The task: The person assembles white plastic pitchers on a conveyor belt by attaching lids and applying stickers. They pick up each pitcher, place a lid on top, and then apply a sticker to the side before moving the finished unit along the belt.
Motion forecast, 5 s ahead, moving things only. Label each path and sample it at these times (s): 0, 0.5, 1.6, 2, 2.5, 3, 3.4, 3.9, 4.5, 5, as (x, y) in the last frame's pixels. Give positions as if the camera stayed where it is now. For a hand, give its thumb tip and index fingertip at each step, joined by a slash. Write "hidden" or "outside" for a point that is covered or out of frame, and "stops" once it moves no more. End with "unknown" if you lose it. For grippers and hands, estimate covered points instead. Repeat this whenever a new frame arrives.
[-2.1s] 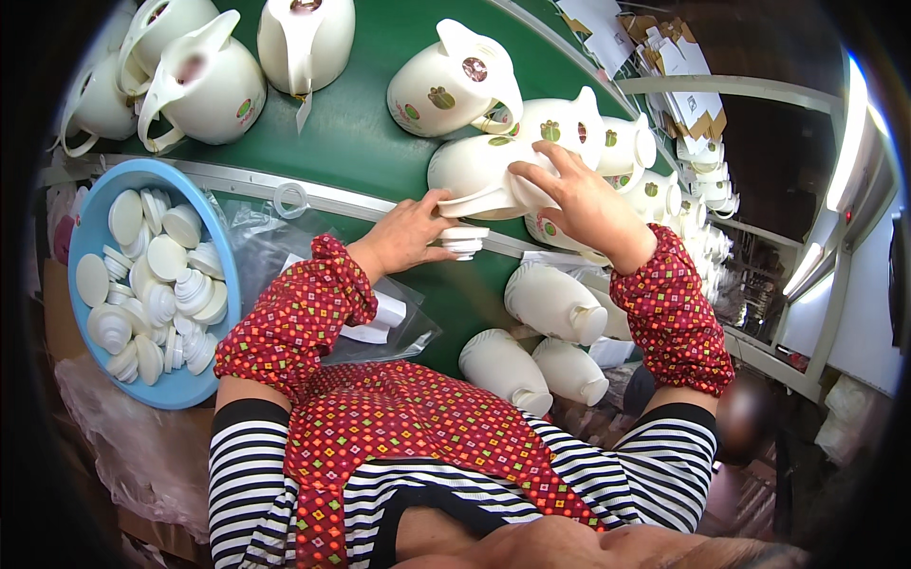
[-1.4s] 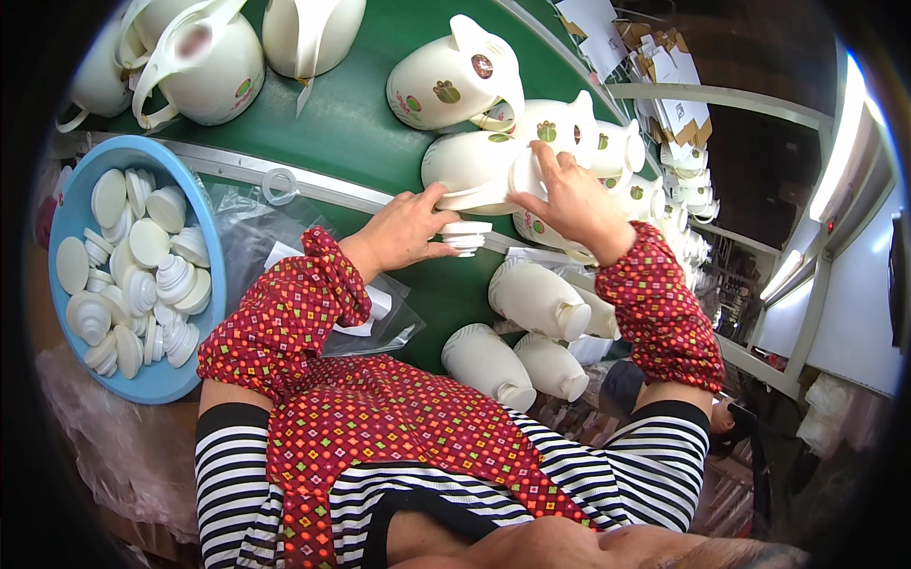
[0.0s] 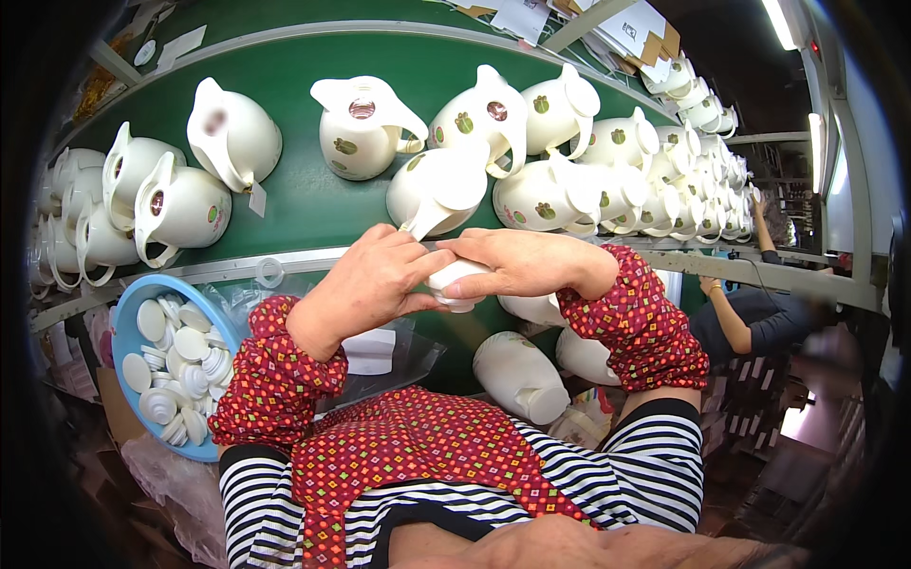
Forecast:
white round lid: (461, 279) (515, 100) (519, 110) (525, 115) stops
white round lid: (450, 297) (378, 289) (358, 252) (354, 208) (370, 116) (379, 100) (372, 102) (378, 104) hidden hidden
left hand: (436, 304)/(457, 255) (375, 247)/(389, 243) (353, 269)/(361, 226) (395, 242)/(348, 172) (398, 181)/(320, 123) (399, 146)/(350, 97) (398, 149)/(348, 98) (399, 150)/(349, 100) (363, 176)/(334, 124) (339, 371)/(331, 349)
right hand: (448, 291)/(442, 268) (512, 121)/(506, 72) (491, 105)/(538, 92) (411, 154)/(437, 110) (394, 150)/(369, 88) (415, 117)/(384, 74) (406, 124)/(364, 83) (399, 129)/(371, 86) (364, 109)/(390, 78) (502, 391)/(516, 371)

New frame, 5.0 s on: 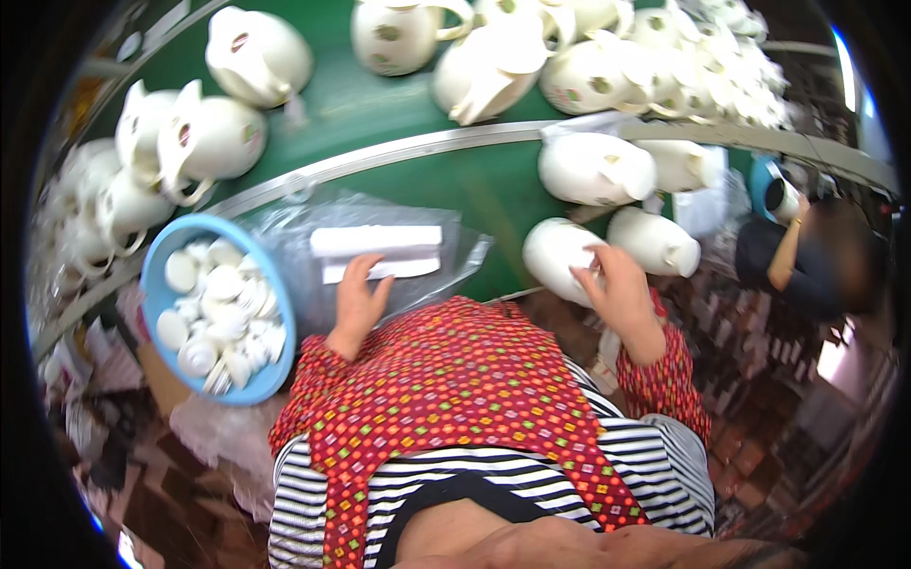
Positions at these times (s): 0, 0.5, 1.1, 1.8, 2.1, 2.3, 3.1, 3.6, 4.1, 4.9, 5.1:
white plastic pitcher: (259, 57) (259, 57) (259, 57) (259, 57) (259, 57) (259, 57) (259, 57) (259, 57) (259, 57) (279, 56) (299, 91)
white sticker sheet: (377, 252) (389, 257) (317, 366) (423, 438) (433, 436) (424, 457) (357, 429) (370, 407) (390, 306) (340, 278) (340, 278)
red and green sticker: hidden hidden (319, 339) (342, 351) (354, 361) (355, 362) (310, 321) (331, 303) (341, 325) (461, 224) (460, 220)
red and green sticker: hidden hidden (335, 331) (369, 339) (376, 349) (378, 350) (331, 310) (343, 347) (314, 265) (470, 127) (482, 97)
red and green sticker: hidden hidden (353, 324) (395, 329) (398, 337) (404, 339) (368, 399) (346, 320) (330, 238) (523, 108) (542, 72)
red and green sticker: hidden hidden (371, 317) (421, 320) (421, 325) (431, 340) (348, 343) (362, 252) (319, 217) (531, 74) (559, 39)
left hand: (386, 277)/(376, 254) (343, 264)/(350, 252) (312, 337)/(289, 276) (346, 377)/(338, 354) (351, 374)/(353, 357) (346, 377)/(352, 362) (295, 335)/(324, 327) (300, 314)/(336, 311) (312, 254)/(337, 261) (288, 49)/(273, 33) (306, 43)/(276, 55)
right hand: (567, 272)/(579, 251) (431, 218)/(426, 217) (452, 329)/(440, 268) (487, 303)/(482, 293) (474, 321)/(467, 282) (443, 342)/(430, 332) (387, 372)/(351, 382) (368, 348)/(345, 322) (359, 304)/(315, 274) (481, 226)/(519, 98) (488, 225)/(543, 78)

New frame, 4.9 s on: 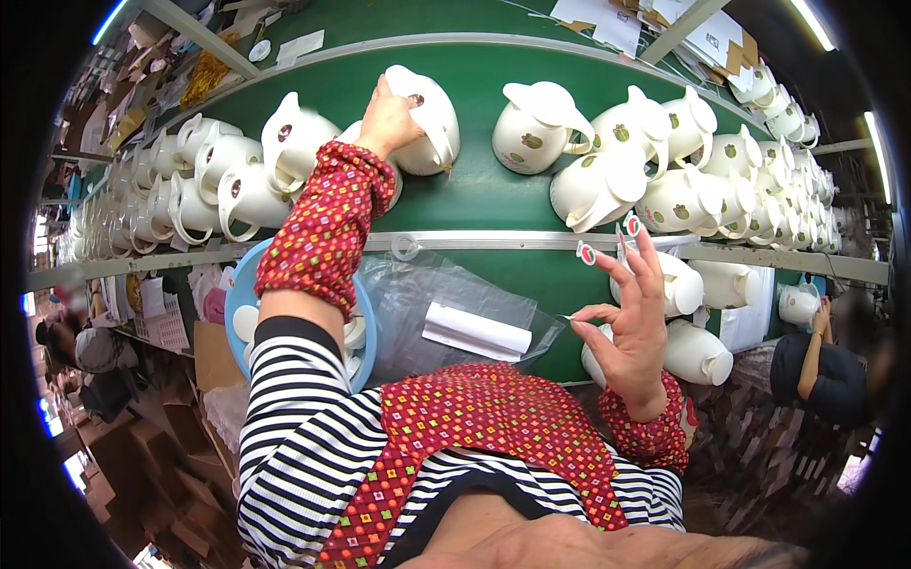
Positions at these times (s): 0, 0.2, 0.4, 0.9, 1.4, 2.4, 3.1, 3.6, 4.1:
white plastic pitcher: (423, 125) (440, 166) (448, 271) (444, 337) (437, 340) (446, 341) (500, 189) (483, 185) (483, 185)
white plastic pitcher: (382, 174) (382, 174) (382, 174) (382, 174) (382, 174) (382, 174) (382, 174) (366, 182) (422, 305)
red and green sticker: (567, 317) (573, 316) (521, 361) (439, 428) (429, 410) (448, 382) hidden hidden hidden
red and green sticker: (587, 253) (603, 241) (540, 272) (426, 364) (418, 359) hidden (556, 276) (531, 315) (441, 405)
red and green sticker: (622, 248) (641, 232) (572, 262) (422, 359) (414, 347) hidden hidden (570, 259) (461, 317)
red and green sticker: (632, 225) (655, 212) (590, 233) (450, 326) (437, 314) hidden (596, 250) (601, 246) (474, 305)
left hand: (431, 121)/(419, 100) (454, 127)/(423, 124) (469, 216)/(448, 222) (459, 279)/(453, 290) (451, 277)/(443, 290) (456, 276)/(448, 284) (474, 194)/(483, 159) (347, 198)/(355, 173) (413, 238)/(409, 253)
right hand: (576, 321)/(622, 242) (585, 322)/(641, 241) (531, 363)/(572, 269) (457, 414)/(424, 391) (445, 395)/(404, 378) (449, 377)/(496, 285) (528, 321)/(591, 262) (541, 316)/(602, 248) (463, 407)/(482, 321)

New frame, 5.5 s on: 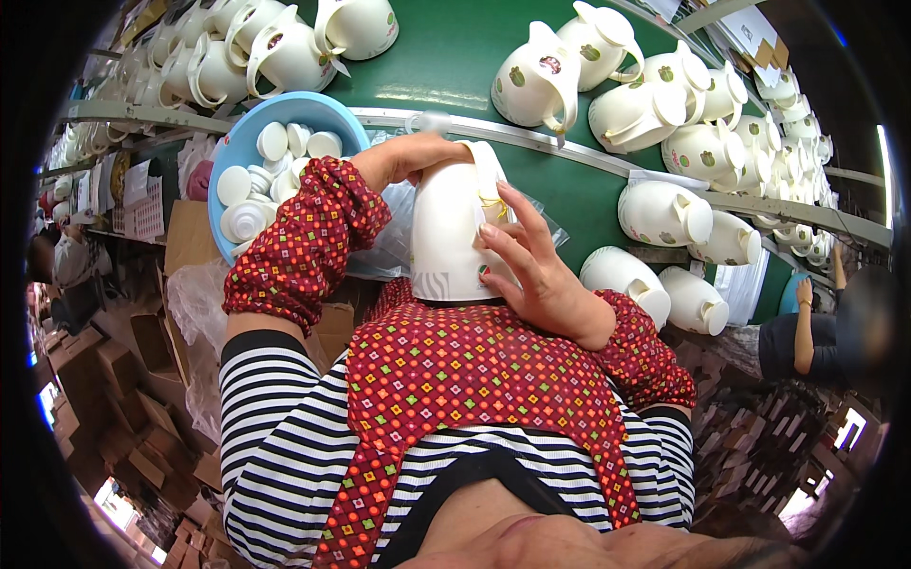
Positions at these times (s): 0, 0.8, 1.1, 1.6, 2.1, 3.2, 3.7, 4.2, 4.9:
white plastic pitcher: (461, 228) (449, 72) (470, 46) stops
white plastic pitcher: (357, 23) (357, 23) (357, 23) (365, 19) (387, 92) (430, 228) (387, 122) outside (401, 4)
red and green sticker: (483, 232) hidden hidden (557, 145) (485, 182) (450, 275) (423, 177) hidden hidden
red and green sticker: hidden (582, 155) (579, 148) (589, 129) (504, 106) hidden (520, 138) hidden hidden
left hand: (475, 156)/(466, 170) (458, 77)/(446, 57) (481, 70)/(476, 30) (338, 39)/(350, 11) (371, 38)/(362, 53) (421, 156)/(424, 173) (380, 81)/(379, 81) (402, 7)/outside (265, 68)/(283, 51)
right hand: (488, 278)/(472, 233) (515, 242)/(586, 163) (524, 223)/(582, 154) (542, 191)/(590, 135) (497, 193)/(507, 104) (446, 287)/(444, 196) (460, 269)/(518, 152) (474, 222)/(520, 135) (473, 189)/(479, 151)

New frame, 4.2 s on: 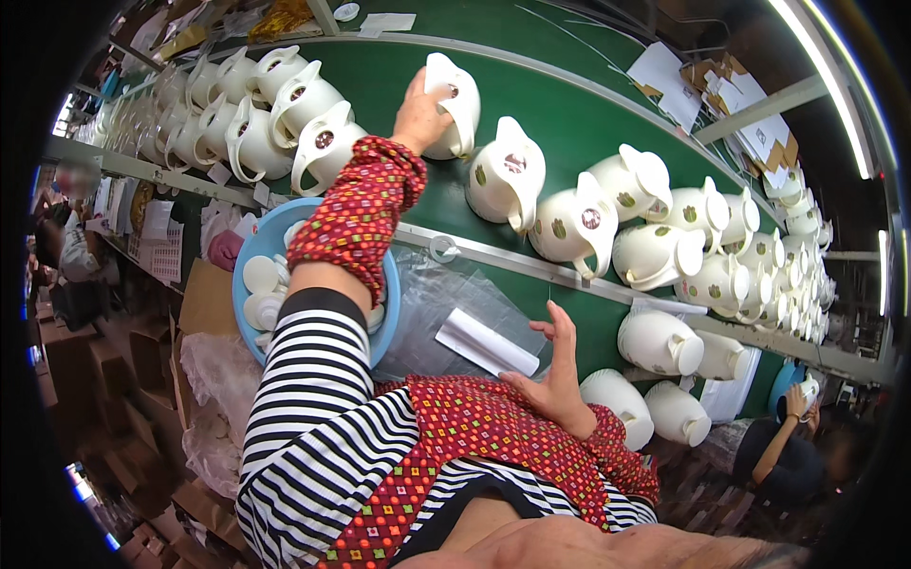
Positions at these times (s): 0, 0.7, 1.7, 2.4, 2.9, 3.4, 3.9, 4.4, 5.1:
white plastic pitcher: (329, 148) (344, 153) (434, 322) (445, 352) (445, 354) (425, 170) (423, 189) stops
white round lid: hidden hidden hidden hidden hidden hidden hidden (375, 295) (558, 187)
red and green sticker: hidden hidden (473, 396) (455, 410) (459, 402) hidden hidden hidden hidden
left hand: (452, 115)/(457, 94) (308, 152)/(328, 138) (427, 235)/(431, 255) (444, 286)/(449, 298) (443, 294)/(444, 302) (429, 177)/(414, 163) (367, 217)/(353, 172) (313, 300)/(288, 271) (301, 287)/(280, 256)
right hand: (501, 376)/(552, 303) (503, 347)/(514, 314) (477, 406)/(481, 393) (454, 422)/(459, 405) (449, 397)/(490, 328) (473, 383)/(509, 318) (447, 357)/(452, 312) (372, 302)/(368, 289) (542, 204)/(557, 162)

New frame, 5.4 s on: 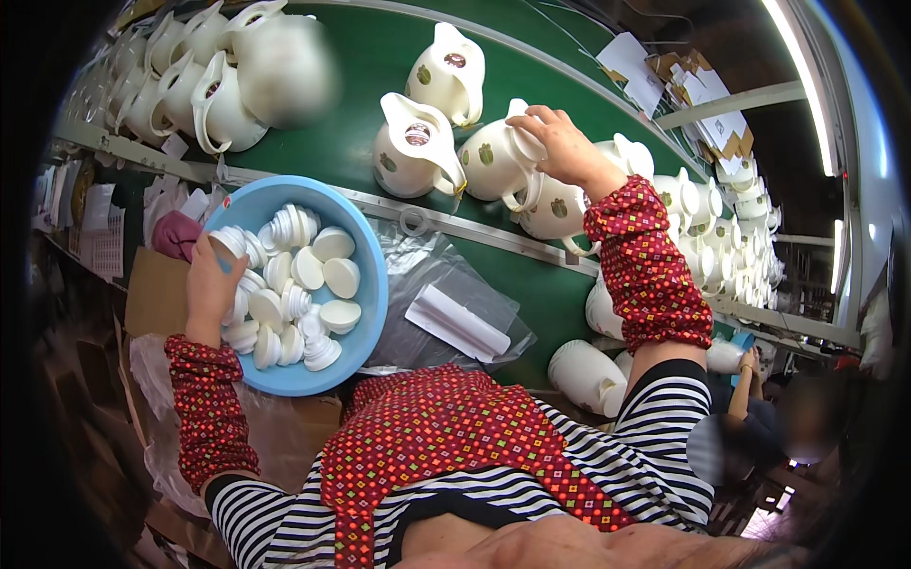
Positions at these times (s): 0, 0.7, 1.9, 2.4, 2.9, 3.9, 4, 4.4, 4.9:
white round lid: (228, 245) (474, 242) (499, 263) (567, 290) (587, 202) (591, 211) stops
white round lid: (232, 302) (433, 300) (451, 313) (502, 324) (537, 277) stops
left hand: (239, 260)/(209, 231) (472, 280)/(457, 222) (505, 301)/(500, 235) (547, 297)/(557, 265) (570, 249)/(546, 181) stops
right hand: (538, 165)/(510, 121) (528, 159)/(511, 111) (494, 275)/(483, 213) (557, 320)/(570, 243) (584, 221)/(597, 178) (597, 232)/(577, 204) (606, 230)/(577, 217) (587, 234)/(592, 187) (597, 238)/(593, 203)

